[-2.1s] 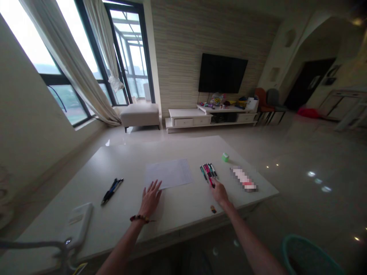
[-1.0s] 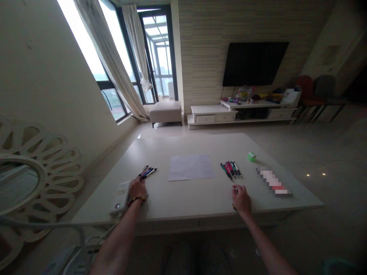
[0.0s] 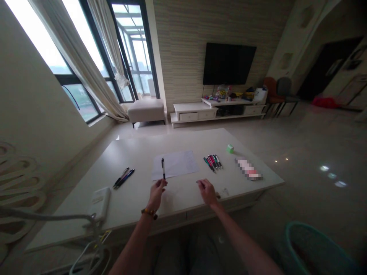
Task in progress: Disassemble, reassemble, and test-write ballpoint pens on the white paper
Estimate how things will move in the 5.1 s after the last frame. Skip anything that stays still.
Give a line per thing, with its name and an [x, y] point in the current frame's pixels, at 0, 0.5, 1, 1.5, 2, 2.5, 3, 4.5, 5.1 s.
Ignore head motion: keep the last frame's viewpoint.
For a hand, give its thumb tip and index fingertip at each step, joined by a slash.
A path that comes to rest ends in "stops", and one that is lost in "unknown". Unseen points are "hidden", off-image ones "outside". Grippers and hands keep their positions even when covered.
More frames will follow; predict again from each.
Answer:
ballpoint pen with pale barrel: [163, 171] [180, 183] [176, 182] stops
left hand: [164, 179]/[167, 181] [175, 186]/[175, 179] [174, 186]/[178, 182] [177, 186]/[178, 184] stops
right hand: [200, 181]/[197, 182] [180, 185]/[180, 188] [182, 177]/[184, 188] [184, 177]/[185, 187] [184, 177]/[185, 187] [183, 179]/[185, 189] [182, 178]/[182, 189] [180, 183]/[182, 183] [181, 182]/[182, 183]

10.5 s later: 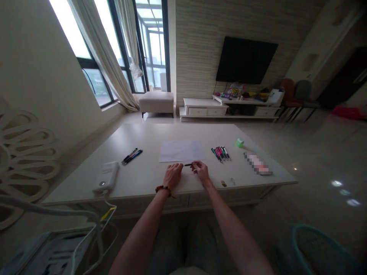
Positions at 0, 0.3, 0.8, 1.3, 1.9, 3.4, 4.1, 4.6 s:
black pen grip section: [189, 165] [189, 165] [202, 162] [191, 164] [191, 168] [192, 160] stops
thin ink refill: hidden hidden [187, 164] [184, 165] [184, 164] [183, 163] [198, 165] [194, 165]
right hand: [193, 163]/[192, 164] [194, 163]/[193, 164] [205, 161]/[205, 161] [195, 163]/[194, 162] [195, 170]/[195, 170] [201, 162]/[201, 161] [199, 166]/[198, 166] [205, 161]/[204, 161]

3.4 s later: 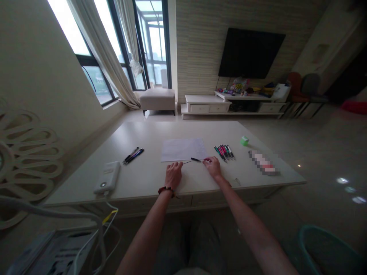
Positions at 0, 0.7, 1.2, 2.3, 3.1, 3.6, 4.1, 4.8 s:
thin ink refill: [186, 163] [201, 164] [197, 164] [198, 163] [198, 166] [196, 166] [192, 166] [185, 164]
left hand: [179, 169]/[183, 167] [184, 170]/[186, 170] [187, 171]/[187, 168] [184, 170]/[185, 169] [179, 168]/[182, 167] stops
right hand: [204, 161]/[204, 160] [202, 165]/[201, 165] [208, 160]/[208, 160] [204, 166]/[204, 162] [200, 165]/[201, 165] [199, 165]/[199, 166] [198, 166]/[198, 166] [200, 162]/[199, 160]

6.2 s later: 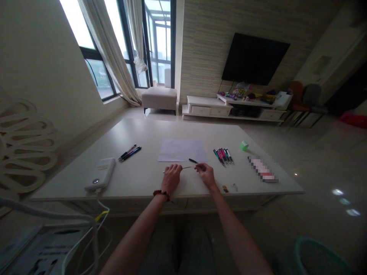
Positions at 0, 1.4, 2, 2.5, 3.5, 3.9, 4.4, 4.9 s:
black pen grip section: [193, 161] [193, 161] [193, 161] [193, 161] [195, 164] [195, 165] [186, 169] [183, 169]
right hand: [197, 167]/[196, 166] [195, 168]/[195, 168] [191, 171]/[191, 167] [197, 163]/[199, 162] [200, 164]/[200, 163] [200, 165]/[199, 163] [190, 168]/[190, 167] [188, 167]/[188, 167]

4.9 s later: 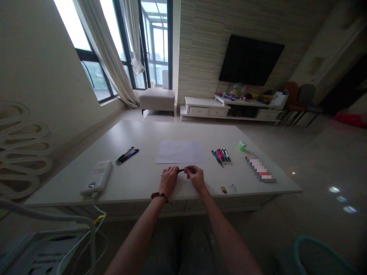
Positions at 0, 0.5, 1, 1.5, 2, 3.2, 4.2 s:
black pen grip section: [182, 170] [204, 164] [204, 164] [204, 164] [204, 164] [194, 169] [185, 171]
right hand: [187, 168]/[187, 169] [214, 162]/[212, 160] [212, 161]/[210, 161] [194, 167]/[192, 166] [193, 168]/[190, 167] [195, 170]/[196, 170] [186, 170]/[187, 170]

